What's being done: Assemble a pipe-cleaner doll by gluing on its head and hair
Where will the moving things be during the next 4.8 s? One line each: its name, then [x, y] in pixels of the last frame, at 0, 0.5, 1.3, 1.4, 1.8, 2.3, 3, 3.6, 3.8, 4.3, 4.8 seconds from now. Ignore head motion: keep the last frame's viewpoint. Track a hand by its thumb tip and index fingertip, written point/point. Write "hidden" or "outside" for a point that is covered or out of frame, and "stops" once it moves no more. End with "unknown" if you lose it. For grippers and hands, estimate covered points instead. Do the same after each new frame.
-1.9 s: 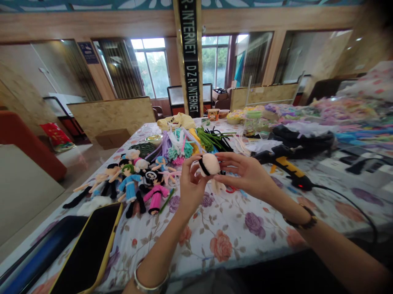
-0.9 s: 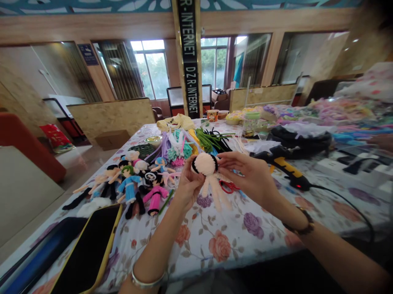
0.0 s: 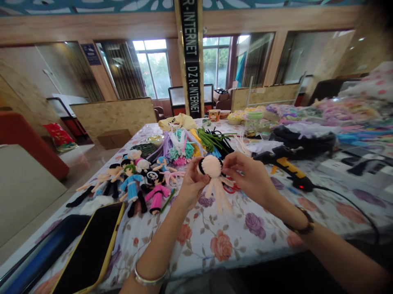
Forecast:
peach pipe-cleaner doll with black hair band: [213, 172] [205, 170] [212, 175] stops
left hand: [213, 177]/[203, 159] [204, 173]/[197, 154] [210, 180]/[204, 157] [209, 180]/[205, 157] [210, 174]/[203, 159] [212, 174]/[205, 164] [211, 172]/[203, 152] [209, 171]/[205, 155] [202, 165]/[206, 156] [207, 167]/[206, 158] [208, 168]/[204, 155]
right hand: [224, 169]/[225, 168] [231, 155]/[232, 158] [220, 175]/[215, 160] [219, 176]/[214, 161] [215, 174]/[209, 164] [216, 170]/[217, 171] [220, 168]/[216, 163] [222, 165]/[216, 161] [222, 165]/[216, 161] [220, 169]/[216, 163] [216, 172]/[216, 163]

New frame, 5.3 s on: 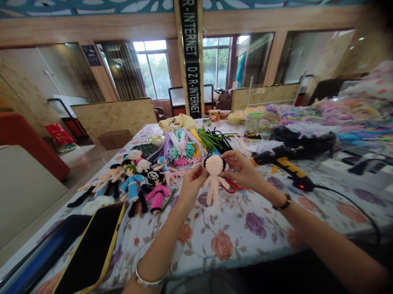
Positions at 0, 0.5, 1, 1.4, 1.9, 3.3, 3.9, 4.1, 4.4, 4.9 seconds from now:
peach pipe-cleaner doll with black hair band: [214, 172] [216, 174] [219, 176] [219, 176] [219, 177] [219, 177] [219, 176] [219, 176] [219, 177] [223, 176]
left hand: [211, 169]/[210, 161] [212, 170]/[213, 166] [215, 174]/[214, 174] [213, 176]/[214, 178] [211, 176]/[213, 179] [218, 178]/[215, 180] [213, 172]/[214, 176] [215, 175]/[215, 178] [218, 178]/[215, 181] [214, 171]/[215, 171]
right hand: [220, 175]/[222, 159] [222, 178]/[218, 160] [225, 177]/[217, 168] [224, 178]/[216, 169] [224, 178]/[215, 170] [225, 179]/[217, 169] [225, 177]/[216, 168] [225, 178]/[216, 168] [224, 179]/[215, 170] [228, 176]/[220, 167]

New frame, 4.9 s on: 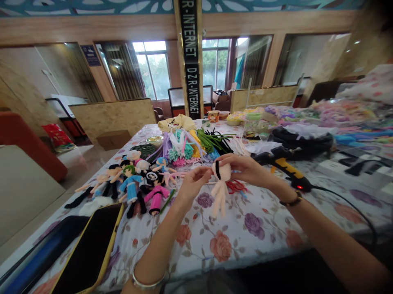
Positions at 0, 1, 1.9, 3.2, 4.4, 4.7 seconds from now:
peach pipe-cleaner doll with black hair band: [222, 177] [221, 171] [216, 167] [215, 173] [208, 177] [207, 178]
left hand: [213, 171]/[214, 172] [217, 176]/[215, 168] [216, 176]/[214, 160] [220, 181]/[215, 169] [201, 169]/[207, 167] [201, 170]/[206, 168]
right hand: [226, 177]/[219, 167] [231, 169]/[218, 161] [226, 163]/[215, 156] [222, 174]/[217, 165] [219, 168]/[219, 172] [219, 169]/[218, 173]

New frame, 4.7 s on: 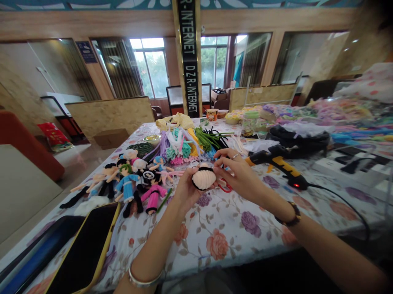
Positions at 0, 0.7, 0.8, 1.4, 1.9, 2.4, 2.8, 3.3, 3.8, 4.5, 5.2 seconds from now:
peach pipe-cleaner doll with black hair band: [204, 177] [203, 176] [204, 176] [207, 179] [207, 177] [207, 178] [211, 177] [211, 169] [216, 172] [215, 173] [211, 173]
left hand: [198, 169]/[203, 167] [197, 169]/[201, 165] [198, 170]/[201, 166] [203, 178]/[202, 172] [200, 175]/[202, 169] [201, 171]/[204, 169] [206, 169]/[206, 169] [208, 170]/[206, 155] [217, 176]/[212, 158] [217, 178]/[211, 163] [212, 174]/[206, 165]
right hand: [215, 168]/[215, 171] [218, 171]/[213, 173] [219, 171]/[213, 173] [219, 170]/[212, 174] [219, 167]/[214, 171] [218, 169]/[214, 170] [220, 167]/[214, 171] [211, 173]/[206, 159] [217, 170]/[209, 158] [216, 169]/[206, 164] [217, 169]/[205, 167]

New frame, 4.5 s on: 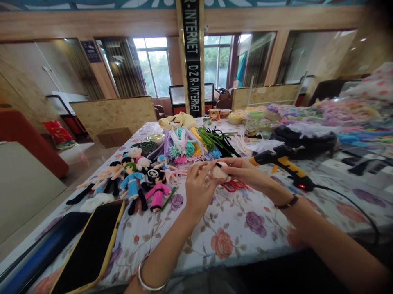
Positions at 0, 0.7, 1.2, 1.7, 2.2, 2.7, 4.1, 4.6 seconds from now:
peach pipe-cleaner doll with black hair band: [220, 171] [216, 172] [209, 172] [212, 171] [185, 165] [183, 162] [190, 163] [195, 163]
left hand: [222, 177]/[216, 161] [217, 172]/[211, 163] [213, 168]/[204, 164] [214, 170]/[205, 157] [180, 156]/[177, 156] [176, 160]/[175, 161] [198, 166]/[197, 160] [209, 167]/[209, 167]
right hand: [222, 168]/[211, 163] [223, 168]/[210, 166] [220, 169]/[206, 162] [219, 167]/[208, 156] [228, 154]/[222, 153] [231, 174]/[225, 175] [224, 162]/[224, 164] [223, 163]/[220, 164]

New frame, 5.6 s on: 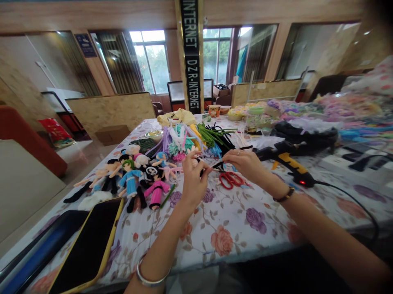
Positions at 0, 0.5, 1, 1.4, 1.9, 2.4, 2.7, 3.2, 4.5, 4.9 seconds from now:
peach pipe-cleaner doll with black hair band: [195, 162] [189, 160] [186, 160] [187, 161] [192, 162] [196, 164] [200, 165] [190, 165] [195, 164] [201, 163]
black pipe cleaner: [228, 159] [227, 158] [225, 160] [223, 156] [217, 168] [219, 167] [218, 164] [218, 159] [221, 167] [219, 189]
left hand: [210, 168]/[210, 172] [204, 167]/[205, 171] [202, 168]/[203, 171] [206, 168]/[204, 171] [208, 167]/[208, 169] [212, 169]/[212, 169] [214, 170]/[214, 172] [199, 164]/[201, 167] [207, 164]/[206, 166] [211, 164]/[211, 166]
right hand: [227, 159]/[222, 163] [241, 151]/[237, 152] [241, 152]/[242, 154] [233, 158]/[227, 148] [218, 168]/[214, 169] [216, 170]/[211, 169] [220, 169]/[215, 171] [235, 154]/[234, 156] [217, 169]/[212, 167] [211, 172]/[217, 180]

